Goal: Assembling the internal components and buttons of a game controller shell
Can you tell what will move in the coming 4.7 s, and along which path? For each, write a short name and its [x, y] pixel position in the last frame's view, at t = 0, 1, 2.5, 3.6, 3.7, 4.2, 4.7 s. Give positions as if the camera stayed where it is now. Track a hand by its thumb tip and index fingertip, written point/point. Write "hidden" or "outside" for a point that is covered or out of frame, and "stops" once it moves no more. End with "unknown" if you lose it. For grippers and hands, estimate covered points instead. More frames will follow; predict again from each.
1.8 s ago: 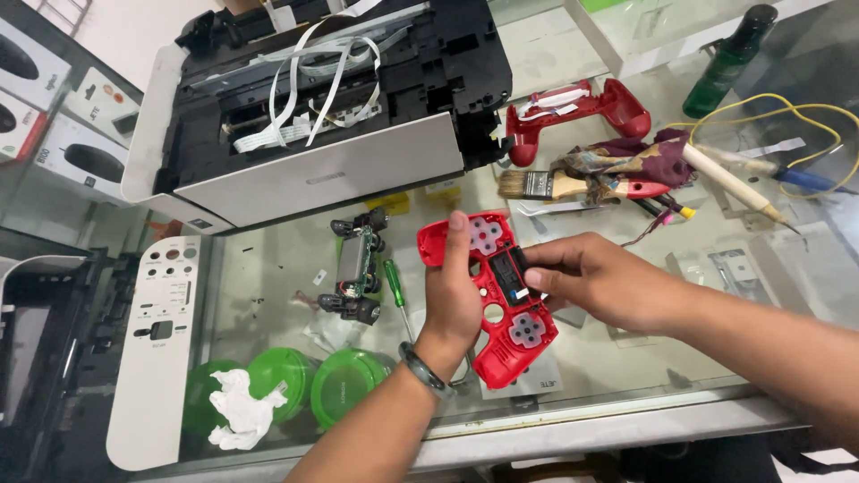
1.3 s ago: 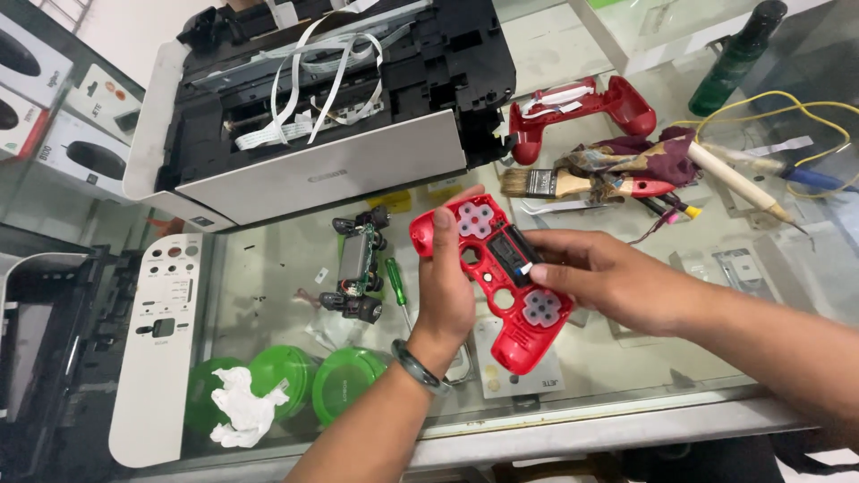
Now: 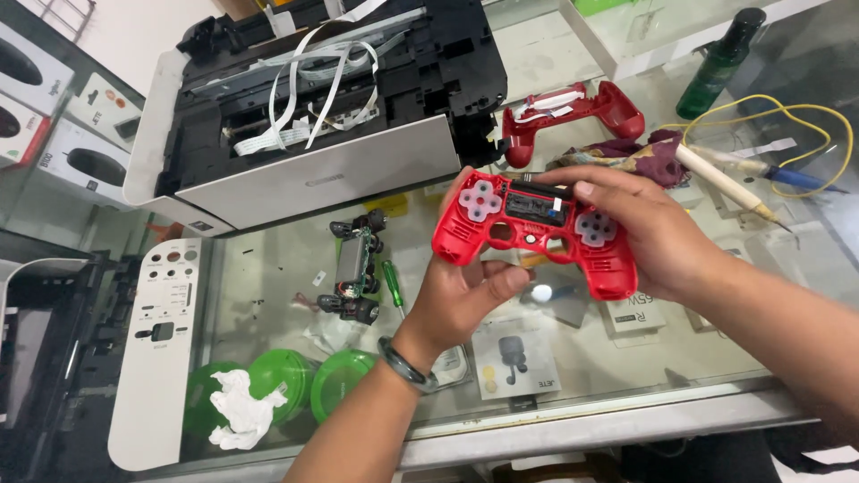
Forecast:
red controller front shell: [533, 235] [542, 250] [541, 261] [538, 279] [537, 281] [509, 219] [532, 224]
black controller touchpad: [537, 204] [532, 218] [532, 233] [520, 254] [519, 256] [483, 211] [505, 229]
left hand: [524, 272]/[479, 177] [459, 225]/[507, 201] [471, 231]/[513, 212] [479, 231]/[507, 232] [488, 240]/[510, 237] [460, 222]/[472, 192] [482, 226]/[492, 213]
right hand: [576, 189]/[541, 182] [591, 173]/[541, 193] [571, 182]/[538, 208] [589, 162]/[521, 205] [591, 163]/[527, 210] [566, 178]/[528, 216] [539, 226]/[531, 243]

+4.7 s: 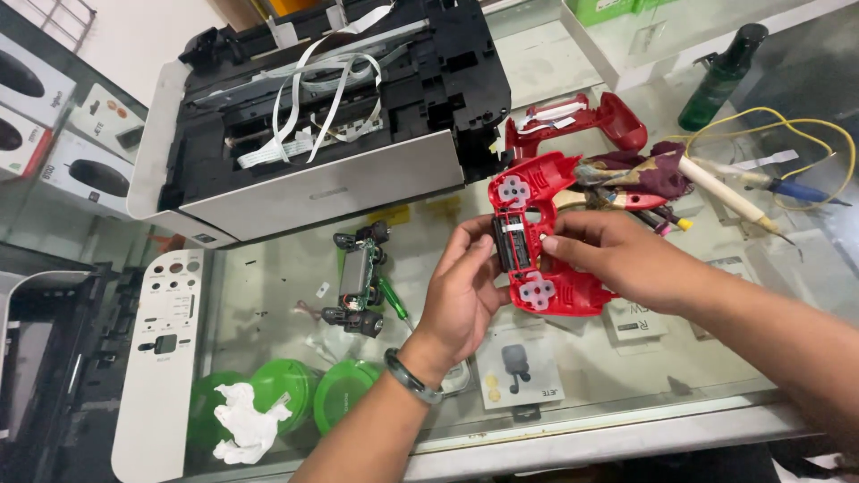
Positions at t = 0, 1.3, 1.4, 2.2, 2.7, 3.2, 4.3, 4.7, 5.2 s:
red controller front shell: [538, 237] [516, 220] [514, 221] [518, 224] [523, 223] [520, 248] [522, 259] stops
black controller touchpad: [511, 243] [508, 252] [509, 249] [528, 259] [536, 259] [541, 285] [540, 297] [544, 298] [548, 299]
left hand: [488, 240]/[498, 226] [485, 266]/[480, 208] [486, 264]/[483, 209] [512, 296]/[473, 211] [513, 302]/[419, 212] [518, 340]/[495, 308] [516, 363]/[454, 312] [507, 362]/[477, 314] [513, 363]/[472, 317]
right hand: [546, 240]/[537, 257] [650, 172]/[557, 179] [644, 235]/[574, 141] [586, 283]/[632, 126] [596, 279]/[635, 129] [598, 298]/[599, 188] [595, 311]/[604, 274] [598, 307]/[604, 277] [606, 309]/[612, 274]

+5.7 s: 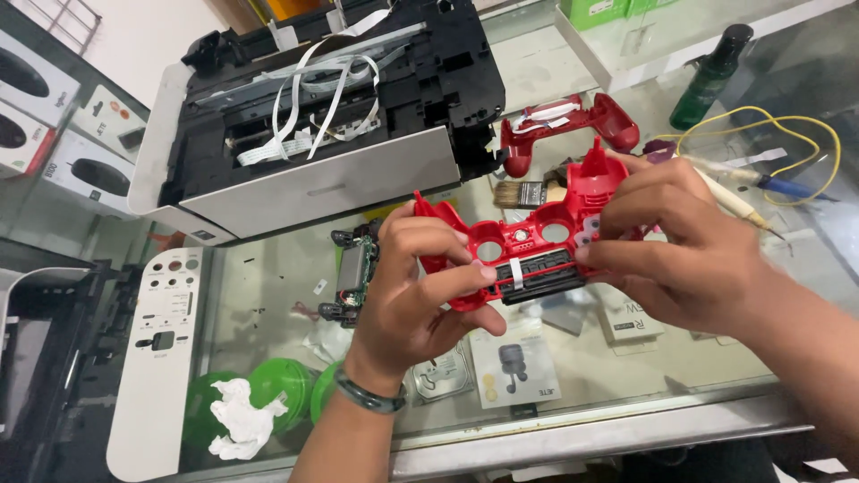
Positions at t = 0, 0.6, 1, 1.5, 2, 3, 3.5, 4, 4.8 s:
red controller front shell: [523, 240] [531, 236] [533, 234] [531, 238] [521, 257] [525, 222] [524, 209] [527, 209] [507, 241]
black controller touchpad: [540, 275] [531, 251] [533, 248] [530, 254] [517, 243] [525, 240] [536, 213] [541, 208] [512, 271]
left hand: [503, 327]/[488, 275] [481, 265]/[493, 241] [505, 269]/[491, 239] [509, 272]/[492, 246] [495, 249]/[482, 239] [476, 264]/[418, 165] [454, 242]/[448, 177] [485, 240]/[459, 189] [425, 223]/[483, 193]
right hand: [589, 270]/[582, 252] [572, 242]/[566, 225] [572, 242]/[566, 222] [570, 249]/[565, 227] [570, 242]/[547, 235] [572, 227]/[567, 215] [576, 220]/[578, 191] [581, 218]/[576, 183] [574, 257]/[552, 265]

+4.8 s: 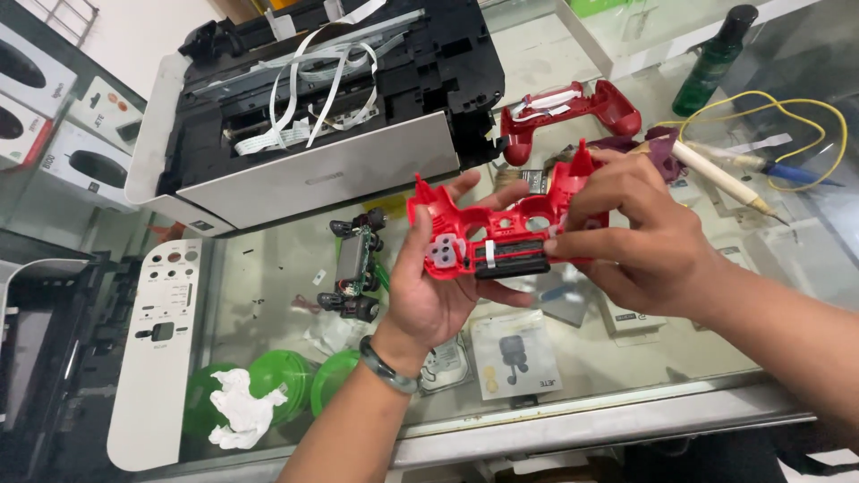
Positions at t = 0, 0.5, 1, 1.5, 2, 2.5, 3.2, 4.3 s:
red controller front shell: [506, 225] [482, 205] [506, 203] [517, 250] [505, 266] [508, 269] [509, 268] [519, 272]
black controller touchpad: [511, 256] [505, 232] [536, 219] [549, 248] [533, 257] [539, 257] [542, 255] [558, 248]
left hand: [423, 207]/[481, 178] [423, 221]/[444, 204] [436, 244]/[467, 217] [520, 252]/[530, 247] [513, 245]/[519, 260] [510, 252]/[516, 269] [516, 248]/[523, 266] [528, 251]/[533, 276]
right hand: [574, 241]/[552, 249] [597, 212]/[650, 150] [562, 211]/[545, 215] [555, 231]/[559, 251] [543, 261]/[531, 256] [553, 259]/[546, 256] [553, 251]/[553, 250] [564, 261]/[566, 249]

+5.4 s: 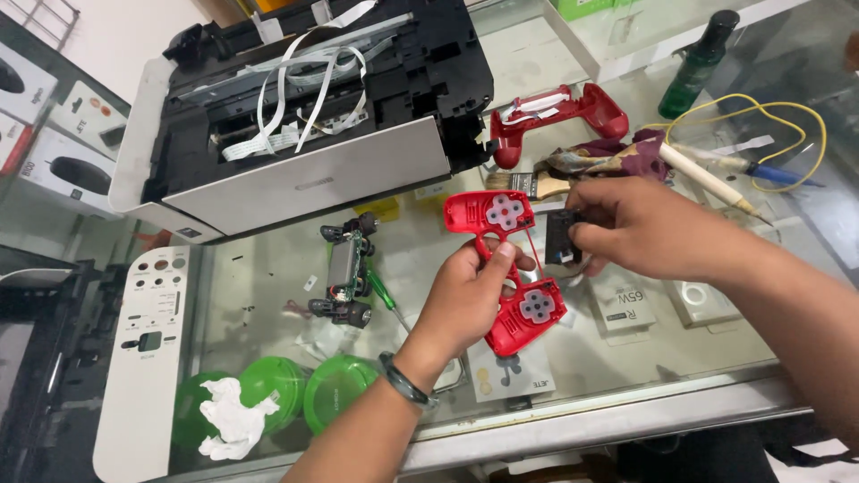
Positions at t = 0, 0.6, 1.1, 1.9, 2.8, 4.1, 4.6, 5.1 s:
black controller touchpad: [562, 237] [552, 243] [548, 244] [545, 243] [544, 241] [547, 234] stops
left hand: [509, 243]/[527, 262] [505, 241]/[526, 261] [508, 241]/[527, 258] [515, 248]/[531, 256] [516, 253]/[529, 265] [503, 240]/[520, 240] stops
right hand: [579, 234]/[577, 239] [567, 245]/[575, 240] [566, 247]/[573, 241] [554, 246]/[560, 235] [547, 247]/[561, 232] [554, 235]/[561, 222] [564, 233]/[575, 227] [565, 233]/[572, 221]

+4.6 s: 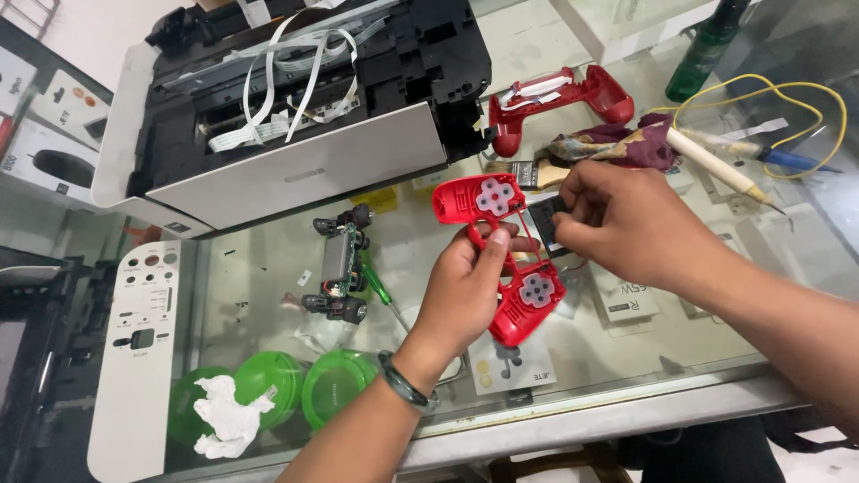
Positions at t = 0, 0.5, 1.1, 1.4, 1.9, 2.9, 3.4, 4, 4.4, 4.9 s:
black controller touchpad: [550, 225] [549, 223] [564, 203] [554, 211] [547, 221] [540, 214] [533, 220] [537, 210] [539, 207] [543, 213]
left hand: [501, 231]/[520, 238] [501, 229]/[519, 234] [492, 223]/[509, 220] [497, 226]/[516, 222] [505, 230]/[528, 228] [501, 227]/[519, 222] stops
right hand: [564, 225]/[576, 218] [566, 224]/[574, 212] [581, 210]/[564, 188] [574, 217]/[576, 196] [564, 221]/[564, 209] [542, 224]/[540, 218] [532, 250]/[530, 195] [549, 228]/[527, 191] [548, 225]/[526, 179] [549, 241]/[535, 183]

